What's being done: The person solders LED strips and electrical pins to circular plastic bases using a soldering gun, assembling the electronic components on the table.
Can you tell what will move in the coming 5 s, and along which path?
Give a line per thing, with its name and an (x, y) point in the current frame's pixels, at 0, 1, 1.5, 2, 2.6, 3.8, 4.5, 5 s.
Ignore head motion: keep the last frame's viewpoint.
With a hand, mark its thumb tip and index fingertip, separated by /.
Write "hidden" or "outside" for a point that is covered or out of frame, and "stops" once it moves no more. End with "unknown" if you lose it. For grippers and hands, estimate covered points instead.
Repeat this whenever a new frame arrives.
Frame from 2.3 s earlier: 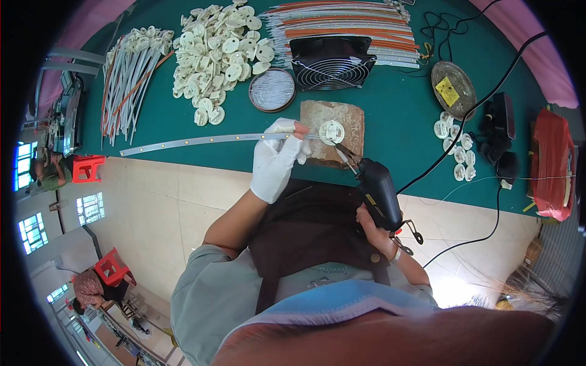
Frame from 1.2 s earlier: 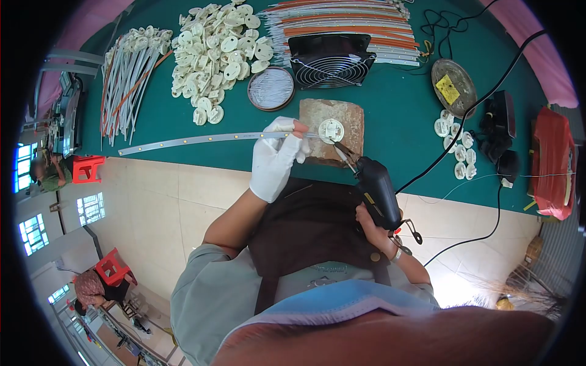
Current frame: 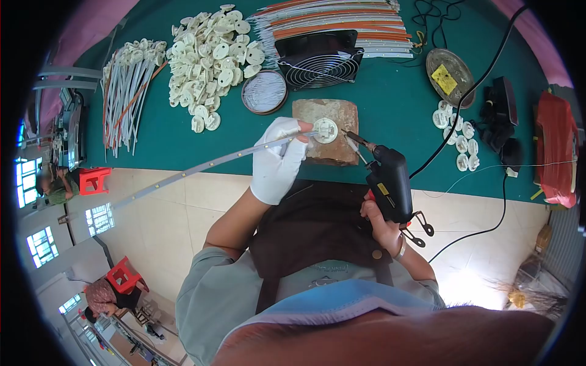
black soldering gun: (389, 180) (385, 173) (383, 174) (384, 174) (388, 172) (390, 168) stops
long white LED strip: (188, 172) (210, 161) (205, 161) stops

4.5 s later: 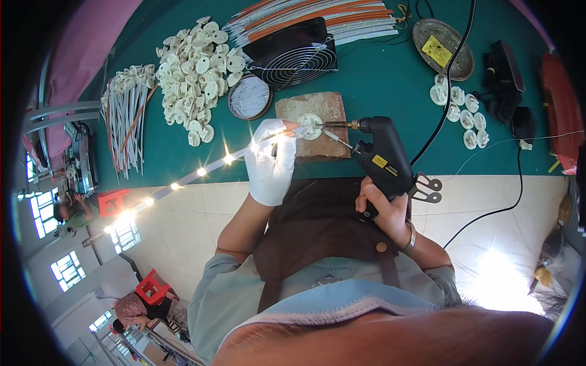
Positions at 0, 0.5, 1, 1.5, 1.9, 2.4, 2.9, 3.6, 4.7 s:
black soldering gun: (386, 155) (387, 152) (392, 151) (390, 152) (389, 152) (395, 151) (404, 148) (397, 144) (417, 151)
long white LED strip: (192, 175) (192, 175) (192, 175) (192, 175) (192, 175) (191, 176) (213, 158) (226, 159) hidden
round white plastic base: (310, 126) (310, 126) (310, 126) (310, 126) (310, 126) (310, 126) (327, 154) (344, 183) hidden
left hand: (289, 134)/(294, 127) (289, 134)/(293, 127) (289, 134)/(295, 128) (289, 134)/(294, 128) (289, 133)/(293, 128) (288, 134)/(293, 127) (287, 151)/(293, 144) (312, 181)/(327, 191) (139, 107)/(144, 102)
right hand: (366, 187)/(365, 187) (368, 185)/(367, 187) (373, 184)/(369, 179) (370, 184)/(368, 188) (371, 184)/(368, 187) (376, 185)/(371, 171) (365, 185)/(371, 160) (358, 189)/(366, 156) (382, 181)/(388, 158)

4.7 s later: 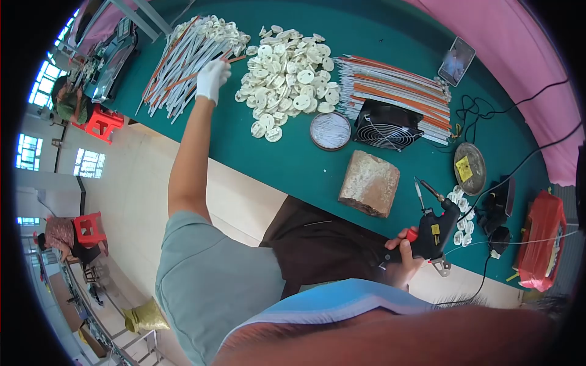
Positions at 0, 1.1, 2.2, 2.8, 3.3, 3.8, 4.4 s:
black soldering gun: (434, 231) (425, 231) (422, 228) (423, 228) (423, 228) (423, 226) hidden
round white plastic base: hidden (360, 187) (367, 202) (364, 201) (367, 188) stops
left hand: (223, 63)/(227, 62) (345, 190)/(356, 180) (366, 204)/(370, 199) (367, 193)/(363, 189) (369, 172)/(365, 167) (330, 127)/(329, 121) (330, 127)/(331, 123)

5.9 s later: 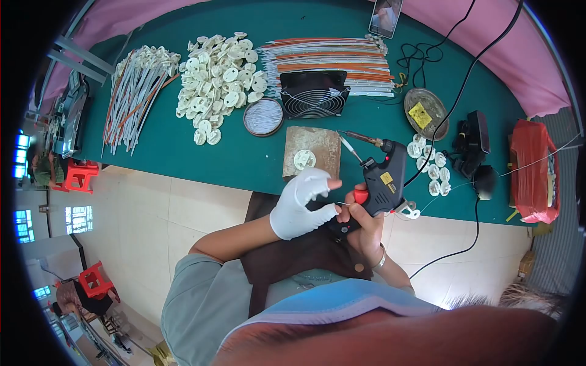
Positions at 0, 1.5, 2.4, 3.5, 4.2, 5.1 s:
black soldering gun: (385, 178) (360, 193) (359, 192) (360, 184) stops
short thin white wire pin: (342, 203) (305, 157) stops
left hand: (337, 205)/(339, 189) (298, 159)/(297, 157) stops
right hand: (351, 206)/(357, 186) (340, 214)/(343, 205) (339, 214)/(344, 205) (346, 207)/(355, 199) (349, 209)/(350, 203) (346, 211)/(350, 199)

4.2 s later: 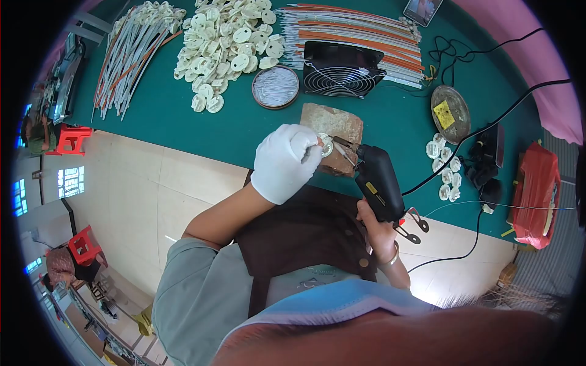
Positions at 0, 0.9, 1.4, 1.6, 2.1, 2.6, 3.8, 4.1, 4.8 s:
black soldering gun: (379, 181) (379, 181) (379, 181) (379, 180) (397, 178) (400, 179) (395, 176) (394, 175) (389, 174)
short thin white wire pin: (323, 144) (324, 142) (324, 142) (325, 143) (323, 143) (320, 138) (320, 135) stops
left hand: (314, 144)/(314, 142) (315, 145)/(314, 144) (315, 146)/(314, 143) (315, 146)/(315, 143) (314, 145)/(314, 141) (313, 141)/(313, 136) (312, 135)/(312, 130) stops
right hand: (359, 204)/(361, 198) (355, 205)/(362, 192) (358, 204)/(363, 195) (360, 203)/(363, 197) (373, 201)/(373, 193) (375, 202)/(377, 189) (371, 199)/(372, 189) (371, 199)/(370, 188) (368, 200)/(367, 190)

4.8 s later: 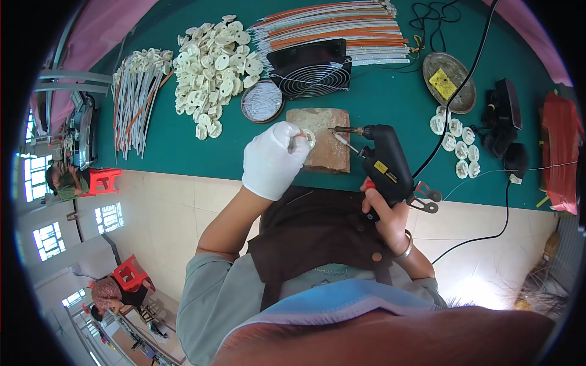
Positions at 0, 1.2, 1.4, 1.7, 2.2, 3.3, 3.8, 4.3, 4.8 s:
black soldering gun: (387, 162) (376, 163) stops
right hand: (369, 193)/(367, 183) (360, 194)/(357, 187) (359, 193)/(357, 190) stops

